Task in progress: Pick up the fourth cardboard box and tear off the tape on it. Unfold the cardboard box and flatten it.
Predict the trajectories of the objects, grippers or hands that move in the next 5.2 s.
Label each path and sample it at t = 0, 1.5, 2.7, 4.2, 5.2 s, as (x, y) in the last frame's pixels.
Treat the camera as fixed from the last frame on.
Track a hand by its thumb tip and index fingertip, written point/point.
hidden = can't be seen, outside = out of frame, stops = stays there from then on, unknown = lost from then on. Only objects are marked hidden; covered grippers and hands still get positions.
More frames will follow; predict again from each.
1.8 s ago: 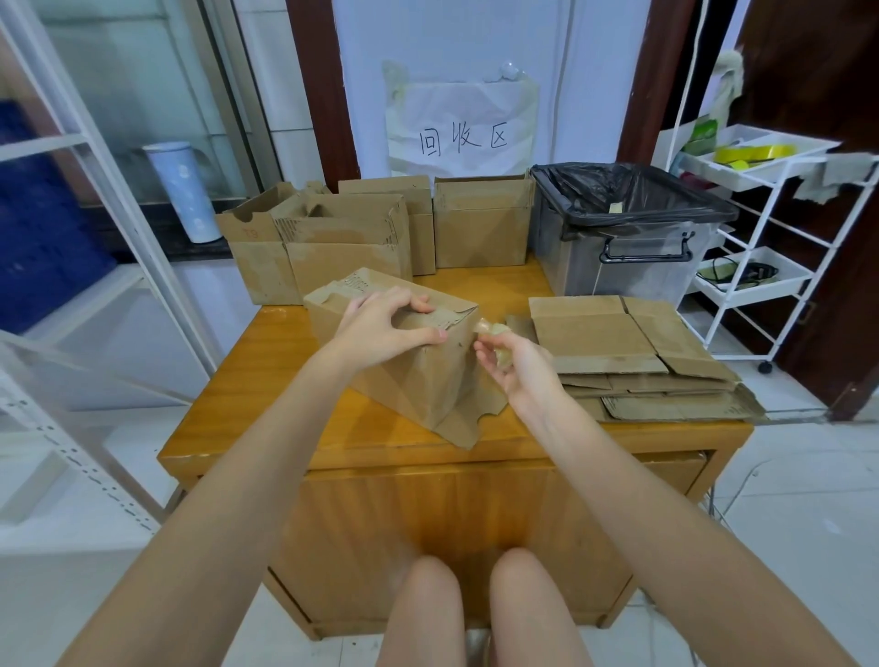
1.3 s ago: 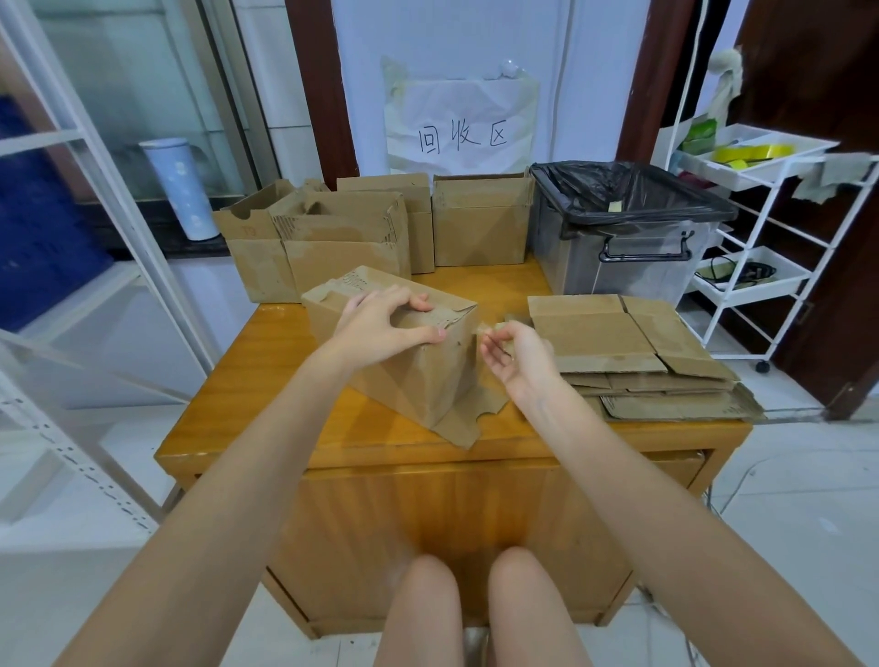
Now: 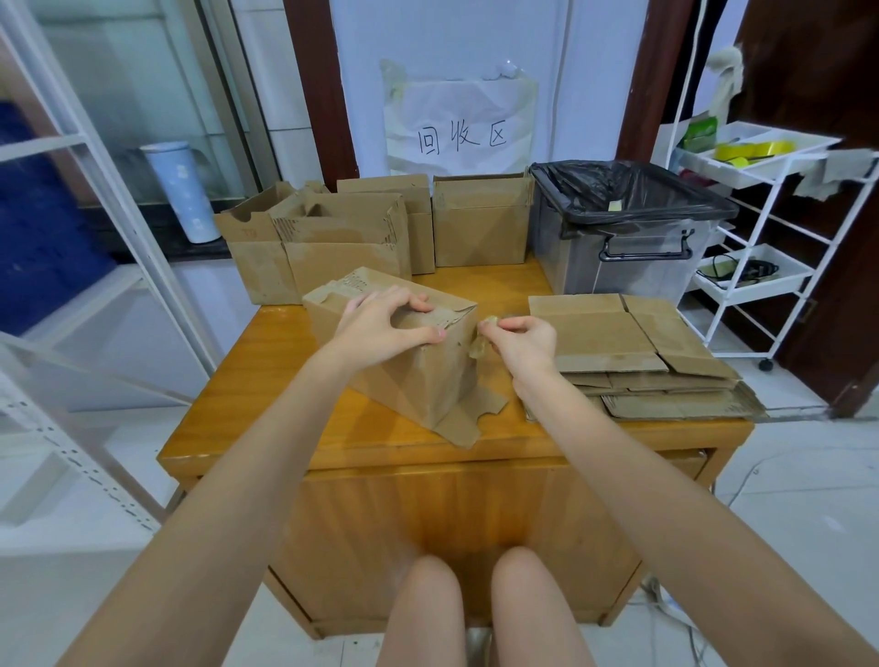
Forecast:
brown cardboard box: (400, 355) (385, 339) (408, 331) (412, 323) (392, 338)
crumpled yellowish tape strip: (482, 336) (496, 301) (583, 202) (594, 210) hidden
left hand: (444, 326)/(435, 303) (451, 295)/(434, 298) (499, 261)/(454, 282) (499, 255)/(453, 283) (458, 301)/(429, 279)
right hand: (477, 320)/(494, 322) (499, 302)/(509, 293) (582, 196)/(594, 196) (589, 201)/(601, 193) (449, 262)/(445, 264)

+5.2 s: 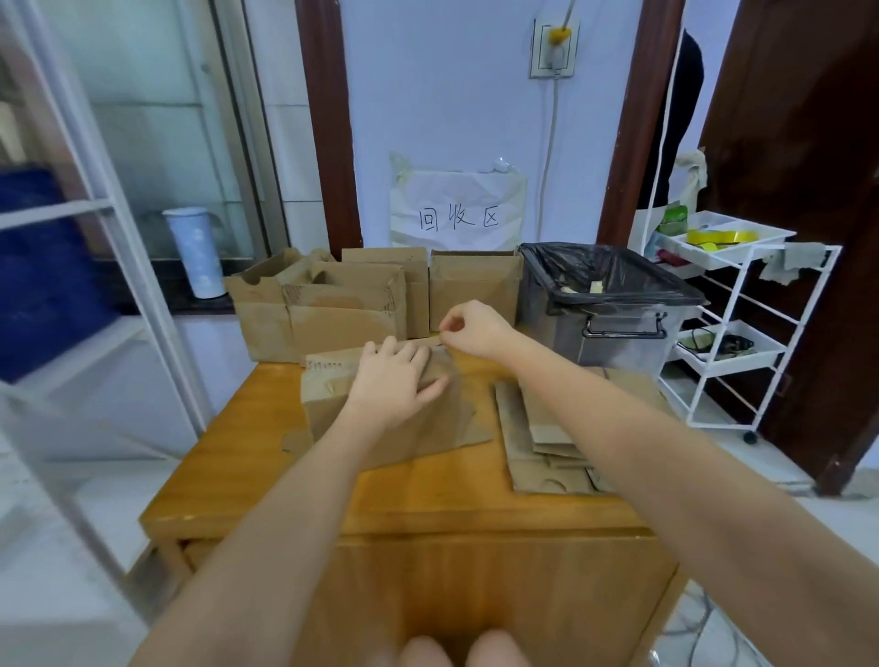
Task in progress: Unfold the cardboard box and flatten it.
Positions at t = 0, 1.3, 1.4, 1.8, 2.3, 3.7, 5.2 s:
brown cardboard box: (385, 406) (366, 403) (366, 404) (365, 401) (367, 395) (374, 386) (375, 392)
left hand: (449, 373)/(422, 349) (351, 425)/(368, 394) (350, 441)/(370, 398) (363, 445)/(373, 399) (363, 442)/(372, 398) (374, 401)/(383, 392) (260, 392)/(288, 380)
right hand: (442, 335)/(438, 336) (410, 364)/(408, 356) (408, 366)/(406, 352) (410, 338)/(410, 335) (411, 322)/(443, 328) (448, 340)/(457, 352) (469, 367)/(475, 385)

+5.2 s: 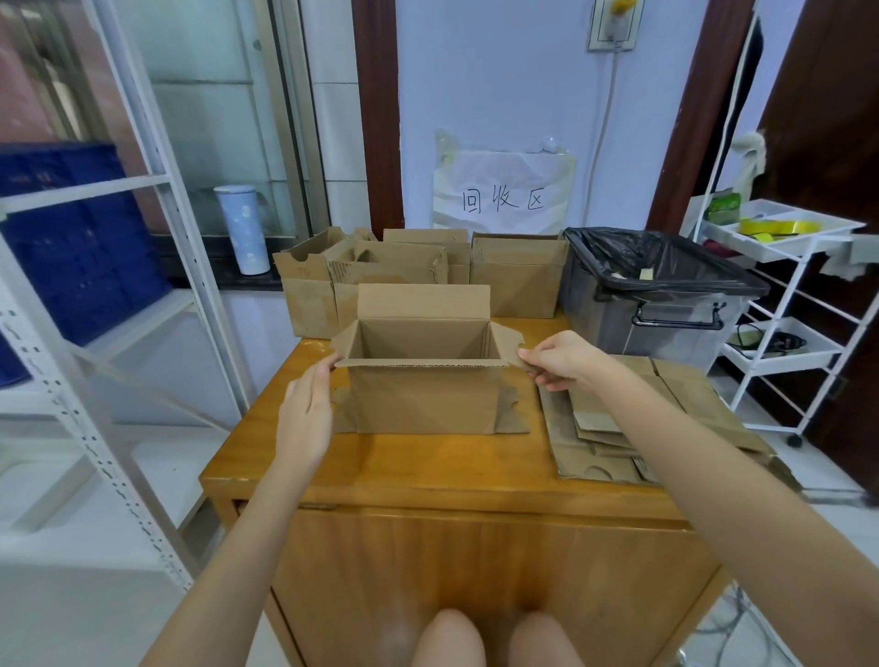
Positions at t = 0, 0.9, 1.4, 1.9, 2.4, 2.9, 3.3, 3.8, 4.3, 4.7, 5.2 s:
brown cardboard box: (424, 369) (426, 356) (420, 357) (417, 404) (432, 418) (442, 431) (408, 447) (398, 449) stops
left hand: (318, 362)/(341, 352) (369, 387)/(344, 354) (340, 342)/(327, 326) (357, 391)/(357, 391) (345, 382)/(349, 361) (399, 418)/(398, 389) (383, 441)/(376, 415) (394, 436)/(366, 422) (395, 433)/(391, 401) (390, 432)/(385, 407) (369, 446)/(334, 436)
right hand: (518, 349)/(523, 367) (489, 372)/(494, 356) (489, 320)/(510, 312) (476, 362)/(494, 384) (472, 363)/(482, 339) (463, 413)/(469, 381) (434, 445)/(441, 412) (406, 427)/(423, 396) (401, 434)/(411, 401) (400, 439)/(408, 411) (438, 449)/(473, 421)

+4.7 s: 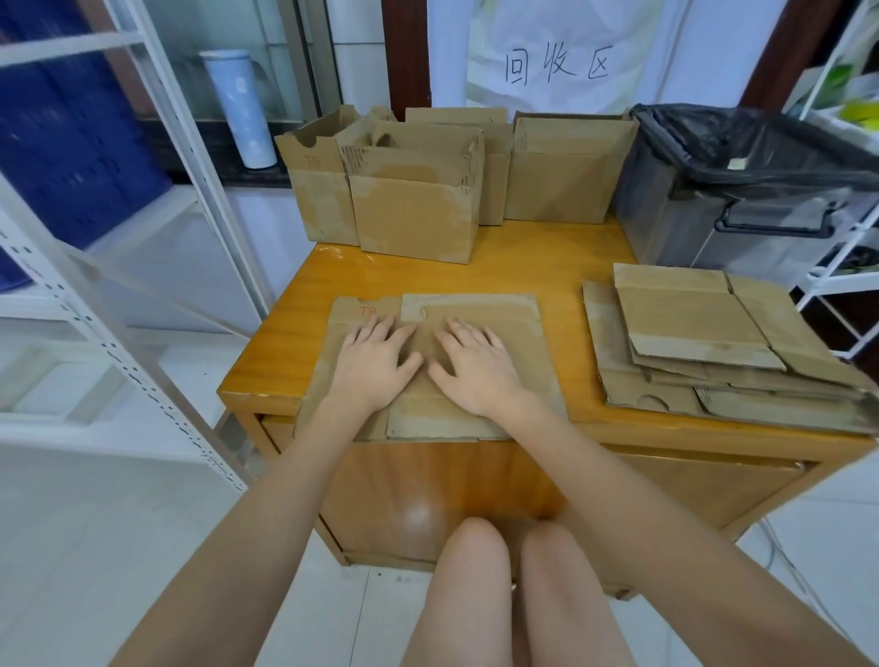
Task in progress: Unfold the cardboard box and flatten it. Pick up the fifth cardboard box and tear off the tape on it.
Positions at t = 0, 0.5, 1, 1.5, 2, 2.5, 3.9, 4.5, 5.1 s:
brown cardboard box: (431, 367) (429, 370) (440, 368) (544, 301) (691, 319) (675, 346) (734, 338) stops
left hand: (417, 348)/(410, 320) (395, 363)/(356, 350) (409, 354)/(346, 345) (543, 291)/(473, 255) (720, 309)/(640, 282) (695, 335)/(624, 312) (446, 269)/(425, 238) (379, 240)/(344, 211) (395, 239)/(353, 207)
right hand: (428, 357)/(436, 326) (470, 369)/(510, 339) (469, 368)/(519, 339) (604, 306)/(663, 282) (775, 318)/(824, 315) (745, 338)/(781, 331) (537, 268)/(554, 273) (456, 241)/(486, 231) (457, 234)/(482, 219)

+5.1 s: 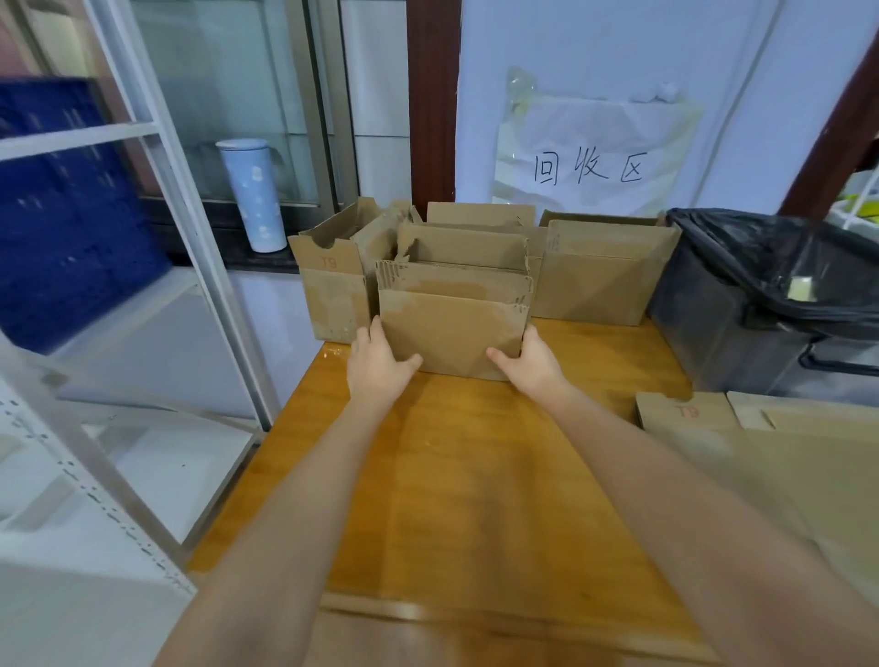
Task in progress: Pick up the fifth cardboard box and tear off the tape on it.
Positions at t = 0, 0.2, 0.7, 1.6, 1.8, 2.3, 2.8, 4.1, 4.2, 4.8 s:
brown cardboard box: (455, 307) (467, 308) (509, 295) (571, 323) (592, 320) (588, 414) (571, 427) (585, 450) stops
clear packing tape strip: hidden hidden hidden (814, 436) (787, 432) (827, 589) (756, 583) (794, 650) stops
left hand: (417, 351)/(370, 312) (434, 361)/(381, 309) (490, 391)/(439, 284) (581, 352)/(475, 323) (580, 335)/(503, 331) (580, 344)/(504, 370) (564, 354)/(493, 388) (575, 491)/(559, 403) (571, 486)/(559, 399) (567, 459)/(547, 426)
right hand: (488, 347)/(514, 328) (507, 339)/(529, 329) (573, 307)/(592, 300) (604, 360)/(629, 330) (624, 340)/(647, 309) (636, 340)/(630, 309) (615, 352)/(606, 333) (579, 482)/(598, 420) (577, 479)/(599, 423) (589, 468)/(590, 407)

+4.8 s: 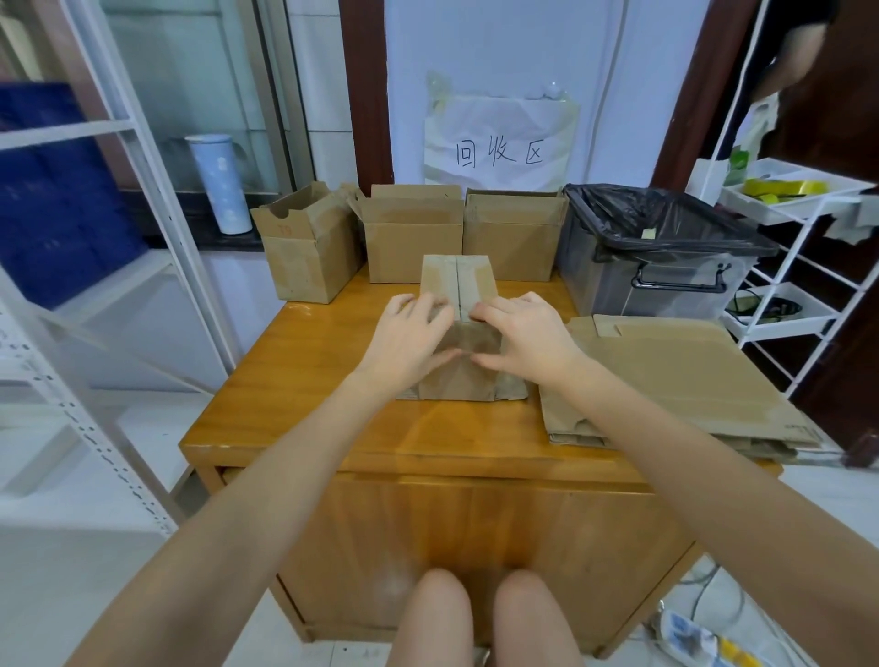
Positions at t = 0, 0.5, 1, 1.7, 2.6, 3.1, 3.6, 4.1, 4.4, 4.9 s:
clear packing tape strip: (460, 314) (460, 314) (460, 314) (460, 314) (460, 314) (460, 314) (434, 327) (425, 332) (412, 340) (410, 326)
left hand: (455, 347)/(439, 323) (460, 333)/(450, 330) (457, 309)/(446, 307) (451, 312)/(446, 310) (429, 319)/(437, 299) (434, 329)/(413, 312) (416, 334)/(412, 316) (441, 354)/(409, 334) (416, 355)/(403, 359) (375, 303)/(366, 304)
right hand: (469, 351)/(471, 312) (460, 350)/(467, 311) (462, 320)/(467, 314) (468, 307)/(475, 315) stops

